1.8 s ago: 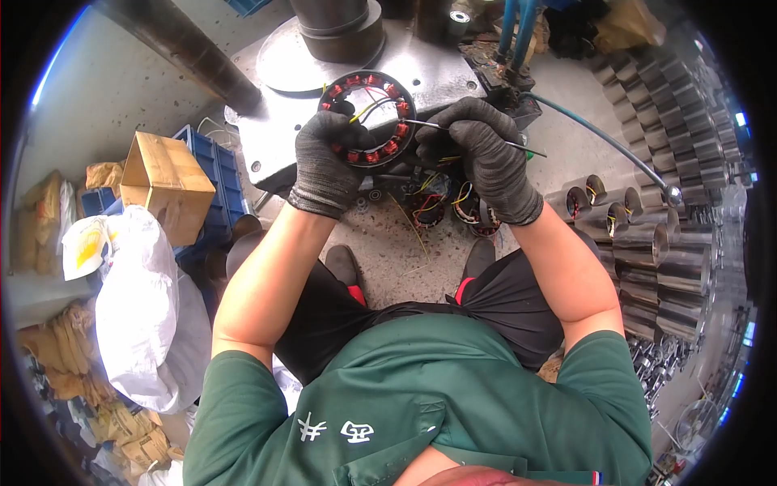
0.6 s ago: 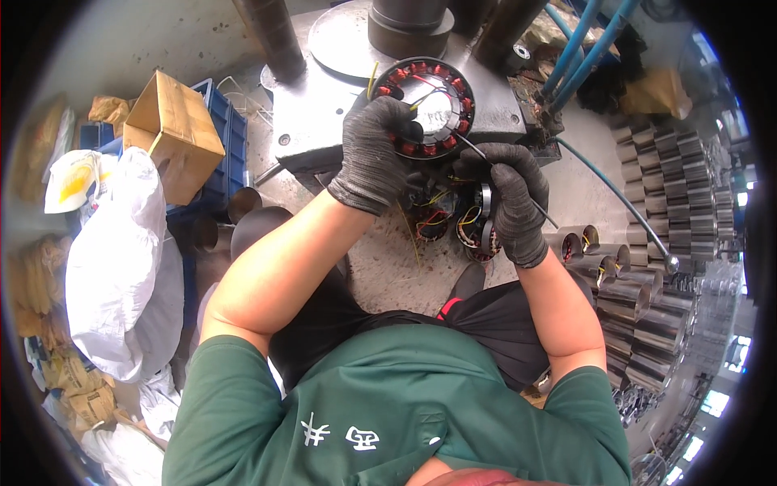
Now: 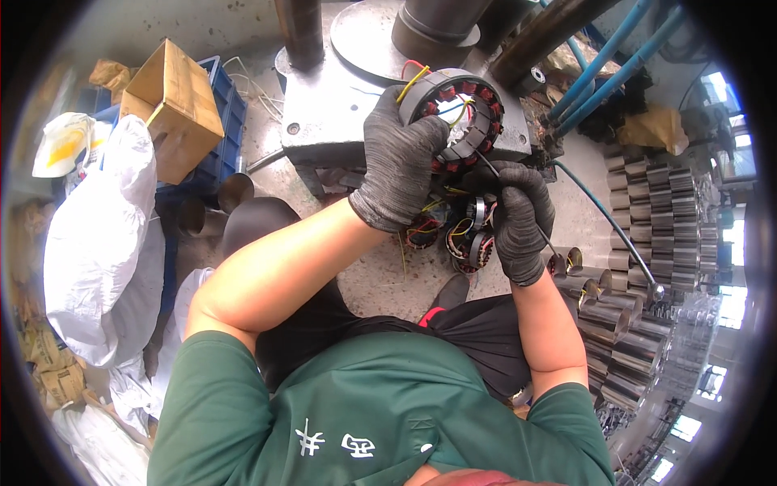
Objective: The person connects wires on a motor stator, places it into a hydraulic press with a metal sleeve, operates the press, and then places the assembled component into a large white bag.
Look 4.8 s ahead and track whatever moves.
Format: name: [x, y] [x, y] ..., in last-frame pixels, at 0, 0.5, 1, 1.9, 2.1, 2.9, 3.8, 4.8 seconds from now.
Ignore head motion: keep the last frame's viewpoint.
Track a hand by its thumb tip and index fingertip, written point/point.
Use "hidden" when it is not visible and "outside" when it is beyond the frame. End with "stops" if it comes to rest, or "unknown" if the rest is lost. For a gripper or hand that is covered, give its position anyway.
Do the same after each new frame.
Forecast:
motor stator ring with copper coils and wires: [452, 118] [458, 125] [454, 128] [465, 134] [459, 128] [442, 119] [457, 125] [453, 125]
thin metal rod tool: [518, 203] [490, 201] [504, 220] [492, 219] [501, 220] [485, 220] [488, 238] [516, 197]
left hand: [443, 126]/[444, 94] [450, 132]/[446, 94] [438, 122]/[448, 100] [451, 146]/[449, 105] [448, 136]/[442, 93] [414, 112]/[413, 121] [446, 126]/[445, 95] [432, 115]/[415, 130]
right hand: [509, 189]/[503, 175] [486, 186]/[480, 175] [485, 199]/[484, 187] [472, 192]/[470, 181] [481, 194]/[480, 184] [469, 203]/[468, 191] [474, 219]/[476, 205] [513, 191]/[493, 183]

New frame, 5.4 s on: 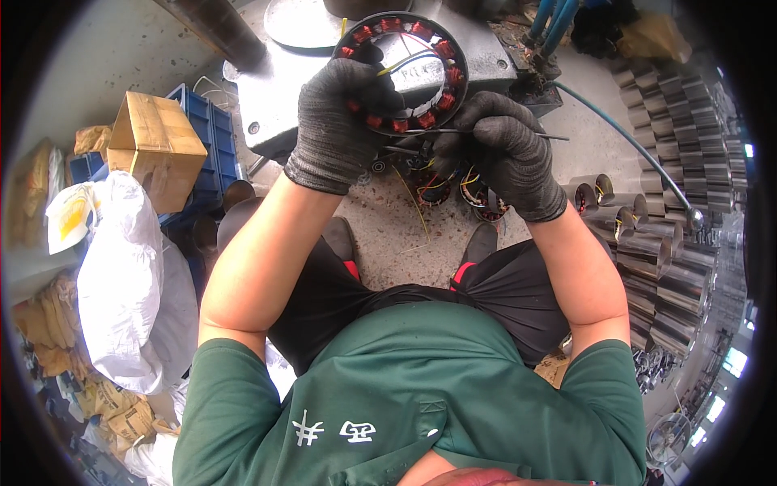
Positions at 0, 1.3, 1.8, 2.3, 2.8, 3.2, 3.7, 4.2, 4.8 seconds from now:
motor stator ring with copper coils and wires: [402, 73] [395, 75] [397, 72] [401, 78] [389, 76] [381, 81] [373, 86] [376, 54] [373, 52]
thin metal rod tool: [490, 132] [532, 126] [519, 107] [500, 107] [515, 113] [507, 121] [499, 122] [519, 106] [453, 95]
left hand: [359, 72]/[369, 74] [364, 71]/[359, 82] [372, 67]/[381, 66] [374, 74]/[385, 55] [363, 68]/[369, 75] [358, 74]/[358, 87] [353, 81]/[355, 84] [413, 61]/[381, 42] [394, 60]/[363, 10]
right hand: [487, 128]/[460, 124] [520, 119]/[501, 107] [523, 104]/[498, 91] [521, 100]/[504, 91] [515, 103]/[488, 95] [491, 106]/[473, 105] [474, 112]/[463, 112] [504, 86]/[484, 93] [432, 93]/[423, 89]

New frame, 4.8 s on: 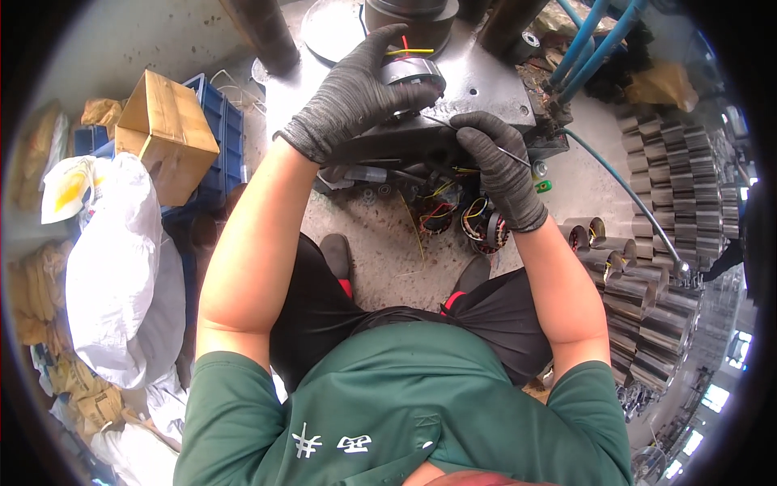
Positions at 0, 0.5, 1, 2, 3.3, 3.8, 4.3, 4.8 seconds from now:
motor stator ring with copper coils and wires: [410, 83] [415, 87] [406, 107] [411, 106] [429, 98] [426, 92] [378, 80] [369, 93]
thin metal rod tool: [478, 137] [470, 129] [471, 103] [462, 107] [460, 141] [459, 152] stops
left hand: [431, 95]/[406, 37] [420, 63]/[418, 53] [428, 41]/[427, 43] [414, 61]/[427, 47] [433, 38]/[428, 45] [425, 45]/[421, 47] [358, 67]/[358, 73] [344, 73]/[351, 76]
right hand: [460, 133]/[451, 126] [445, 124]/[436, 116] [432, 98]/[424, 100] [428, 102]/[424, 104] [436, 129]/[434, 122] [437, 131]/[425, 123] [450, 152]/[443, 133] [456, 174]/[440, 140]

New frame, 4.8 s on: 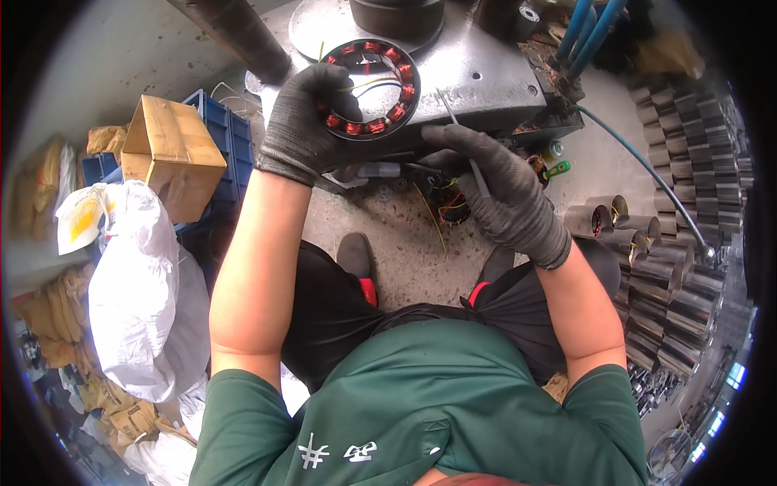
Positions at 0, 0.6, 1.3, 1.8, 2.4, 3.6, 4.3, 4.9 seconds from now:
thin metal rod tool: [466, 146] [447, 138] [443, 128] [441, 128] [433, 142] [429, 135] [446, 136] [447, 137]
left hand: [339, 72]/[347, 73] [347, 74]/[348, 68] [344, 78]/[341, 62] [342, 77]/[339, 57] [351, 78]/[347, 57] [350, 86]/[358, 68] stops
right hand: [467, 168]/[446, 133] [446, 142]/[435, 126] [442, 129]/[427, 117] [440, 127]/[427, 119] [424, 140]/[413, 124] [420, 131]/[414, 118] [447, 140]/[430, 124] [442, 137]/[428, 127]

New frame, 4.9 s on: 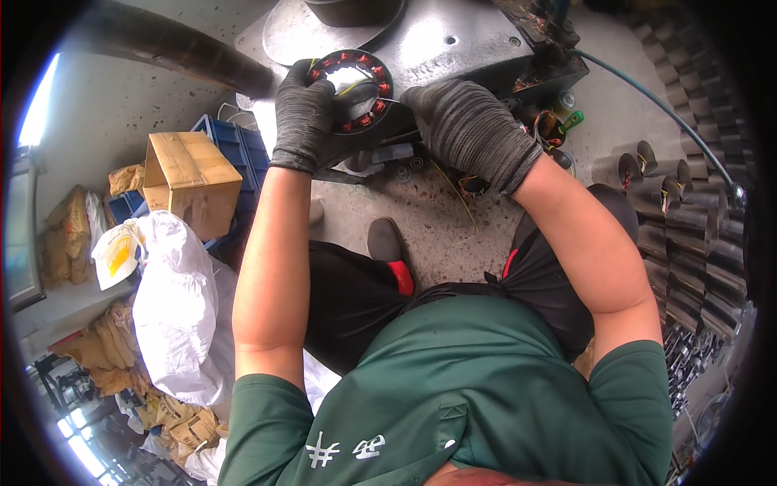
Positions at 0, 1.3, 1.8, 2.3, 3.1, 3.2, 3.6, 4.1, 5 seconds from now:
motor stator ring with copper coils and wires: [351, 92] [352, 92] [349, 92] [354, 94] [358, 89] [359, 90] [361, 87] [365, 84] [363, 72]
thin metal rod tool: [432, 109] [431, 110] [433, 108] [434, 109] [433, 106] [434, 106] [433, 111] [444, 100] [431, 84]
left hand: [330, 86]/[332, 63] [330, 86]/[332, 66] [326, 88]/[324, 65] [331, 85]/[332, 65] [328, 83]/[321, 67] [328, 83]/[322, 67] [331, 79]/[328, 63] [333, 77]/[328, 63] [353, 51]/[356, 33]
right hand: [426, 111]/[412, 104] [420, 109]/[417, 110] [422, 112]/[420, 111] [423, 111]/[419, 109] [423, 108]/[422, 108] [421, 109]/[421, 109] [423, 110]/[421, 107] [436, 110]/[430, 101] [425, 90]/[412, 82]

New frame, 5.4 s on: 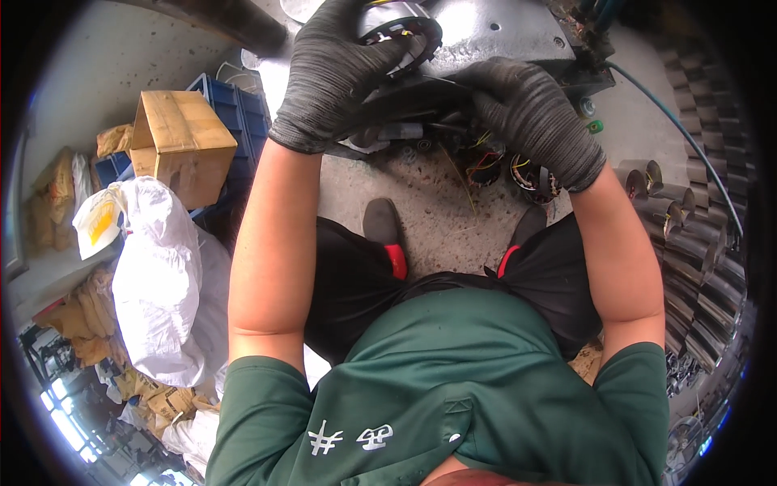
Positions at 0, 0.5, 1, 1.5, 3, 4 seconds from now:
motor stator ring with copper coils and wires: [398, 43] [381, 46] [413, 58] [436, 62] [387, 17] [399, 21]
thin metal rod tool: [492, 95] [507, 106] [554, 92] [536, 90] [552, 94] [542, 95]
left hand: [415, 24]/outside [351, 42]/[355, 23] [378, 60]/[381, 20] [349, 10]/outside [393, 44]/[409, 34] [400, 43]/[419, 38]
right hand: [475, 96]/[457, 76] [501, 80]/[476, 51] [506, 59]/[486, 44] [489, 76]/[463, 58] [559, 91]/[535, 63] [548, 90]/[514, 68]

